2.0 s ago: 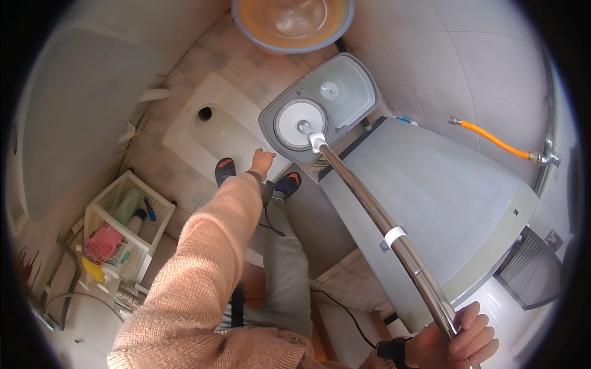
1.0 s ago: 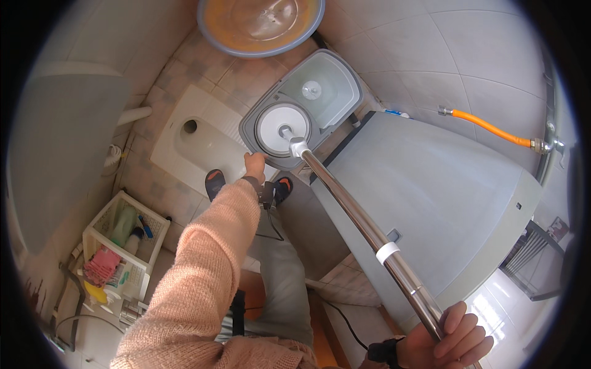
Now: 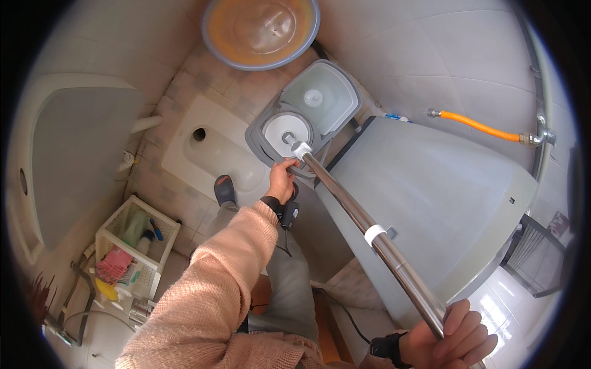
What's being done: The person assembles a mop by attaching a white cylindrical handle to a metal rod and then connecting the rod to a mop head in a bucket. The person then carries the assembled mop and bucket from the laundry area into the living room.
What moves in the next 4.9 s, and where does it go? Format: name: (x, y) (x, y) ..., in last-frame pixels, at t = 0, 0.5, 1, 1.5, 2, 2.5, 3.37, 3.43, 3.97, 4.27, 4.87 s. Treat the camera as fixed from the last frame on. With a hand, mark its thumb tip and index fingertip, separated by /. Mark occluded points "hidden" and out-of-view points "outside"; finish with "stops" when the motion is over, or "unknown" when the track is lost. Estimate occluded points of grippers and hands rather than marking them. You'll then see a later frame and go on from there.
spin mop with metal pole and white grip: (353, 208) (360, 210) (356, 211) (354, 214) (353, 220) (355, 221) (358, 215) (358, 214) (389, 202) (406, 191) (414, 270)
gray spin mop bucket: (304, 115) (304, 116) (303, 117) (303, 117) (304, 117) (303, 117) (303, 117) (302, 117) (302, 117) (293, 131) (284, 133)
left hand: (291, 159)/(290, 159) (275, 151)/(286, 160) (271, 154)/(282, 162) (272, 155)/(282, 161) (273, 154)/(282, 160) (272, 155)/(281, 160) (277, 161)/(280, 163) (281, 163)/(282, 163) (304, 155)/(301, 154) (298, 159)/(295, 158) (281, 152)/(280, 159)
right hand: (464, 365)/(455, 365) (474, 357)/(471, 357) (467, 358)/(464, 355) (460, 363)/(460, 360) (451, 368)/(456, 356) (458, 361)/(455, 357) (467, 362)/(458, 357) (470, 361)/(460, 355) unknown

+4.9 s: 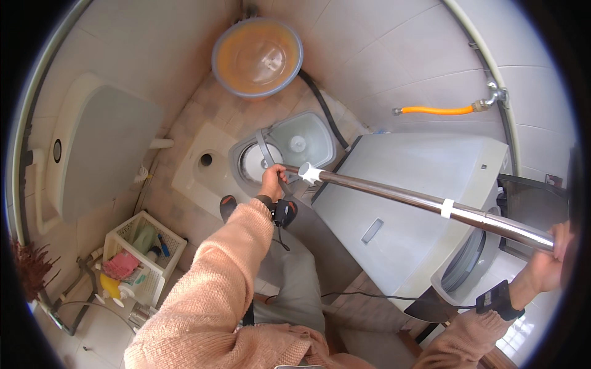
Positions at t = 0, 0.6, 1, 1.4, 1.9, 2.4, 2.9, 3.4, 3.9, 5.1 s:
spin mop with metal pole and white grip: (391, 226) (401, 302) outside outside outside outside outside outside (473, 358) (479, 342)
gray spin mop bucket: (282, 152) (246, 188) (231, 225) (274, 256) (342, 305) (371, 331) (395, 325) (424, 312) (439, 308) (452, 312)
left hand: (279, 165)/(278, 171) (228, 181)/(230, 201) (207, 207)/(202, 229) (254, 239)/(241, 255) (343, 291)/(327, 301) (382, 319)/(370, 324) (408, 314)/(400, 317) (438, 300)/(431, 302) (451, 296)/(447, 299) (460, 303)/(457, 305)

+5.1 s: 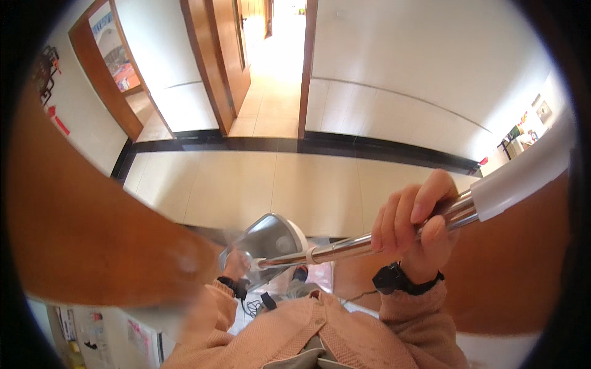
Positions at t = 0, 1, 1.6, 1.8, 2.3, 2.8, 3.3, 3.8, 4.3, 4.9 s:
spin mop with metal pole and white grip: (312, 256) (427, 55) (466, 40) (474, 38) (505, 67) (521, 88) (530, 104) (533, 113) (536, 122) (531, 124)
gray spin mop bucket: (265, 246) (318, 163) (388, 119) (408, 108) (440, 115) (464, 124) (483, 130) (494, 139) (504, 142) (504, 142)
left hand: (230, 242)/(238, 255) (293, 140)/(294, 150) (372, 93)/(374, 99) (396, 85)/(397, 90) (431, 92)/(434, 96) (458, 103)/(461, 106) (479, 113)/(482, 116) (491, 126)/(494, 129) (502, 131)/(504, 135) (503, 135)/(505, 138)
right hand: (446, 235)/(424, 220) (444, 62)/(447, 64) (478, 45)/(481, 48) (486, 44)/(488, 46) (512, 71)/(513, 73) (525, 92)/(526, 94) (535, 109)/(536, 110) (539, 118)/(540, 119) (543, 126)/(543, 128) (539, 126)/(539, 128)

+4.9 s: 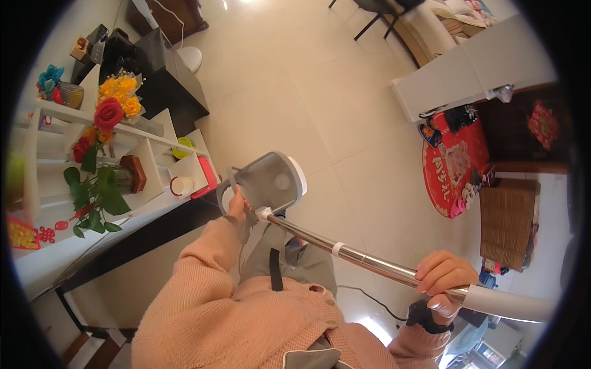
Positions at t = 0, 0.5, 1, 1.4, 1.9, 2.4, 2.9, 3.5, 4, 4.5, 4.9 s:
spin mop with metal pole and white grip: (323, 243) (367, 143) (392, 115) (398, 123) (398, 111) (428, 144) (426, 195) (446, 206) (187, 126) (169, 117) (166, 119)
gray spin mop bucket: (262, 186) (279, 153) (300, 137) (304, 140) stops
left hand: (236, 185)/(242, 198) (266, 146)/(274, 157) (294, 130)/(300, 140) (294, 139)/(299, 147) (288, 178)/(288, 181) (347, 166)/(349, 176) (362, 170)/(359, 169) (405, 181)/(399, 168) (180, 114)/(182, 121) (160, 107)/(164, 113) (158, 106)/(156, 114)
right hand: (423, 306)/(429, 292) (461, 166)/(458, 165) (466, 118)/(464, 124) (478, 113)/(475, 125) (494, 105)/(487, 118) (488, 164)/(483, 167) (522, 250)/(524, 235) (536, 252)/(544, 222) (416, 172)/(414, 156) (383, 184)/(379, 179) (395, 177)/(392, 175)

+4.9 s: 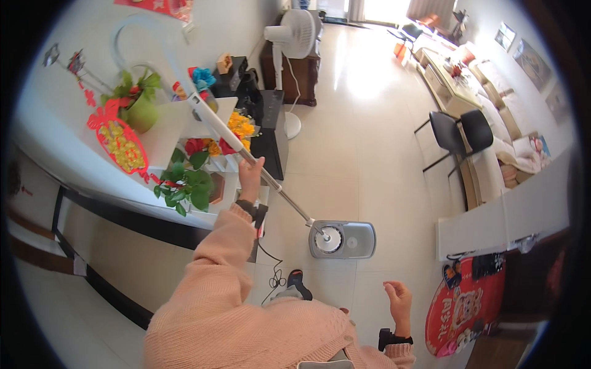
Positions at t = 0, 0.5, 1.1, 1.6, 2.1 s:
spin mop with metal pole and white grip: (261, 171) (262, 180) (258, 186) stops
left hand: (261, 159)/(256, 163) (259, 168)/(255, 169) (252, 174)/(249, 173) (250, 177)/(246, 176) (251, 180)/(246, 177)
right hand: (388, 287)/(386, 285) (396, 303)/(393, 302) (387, 301)/(384, 300) (386, 303)/(384, 304) (382, 298)/(380, 299)

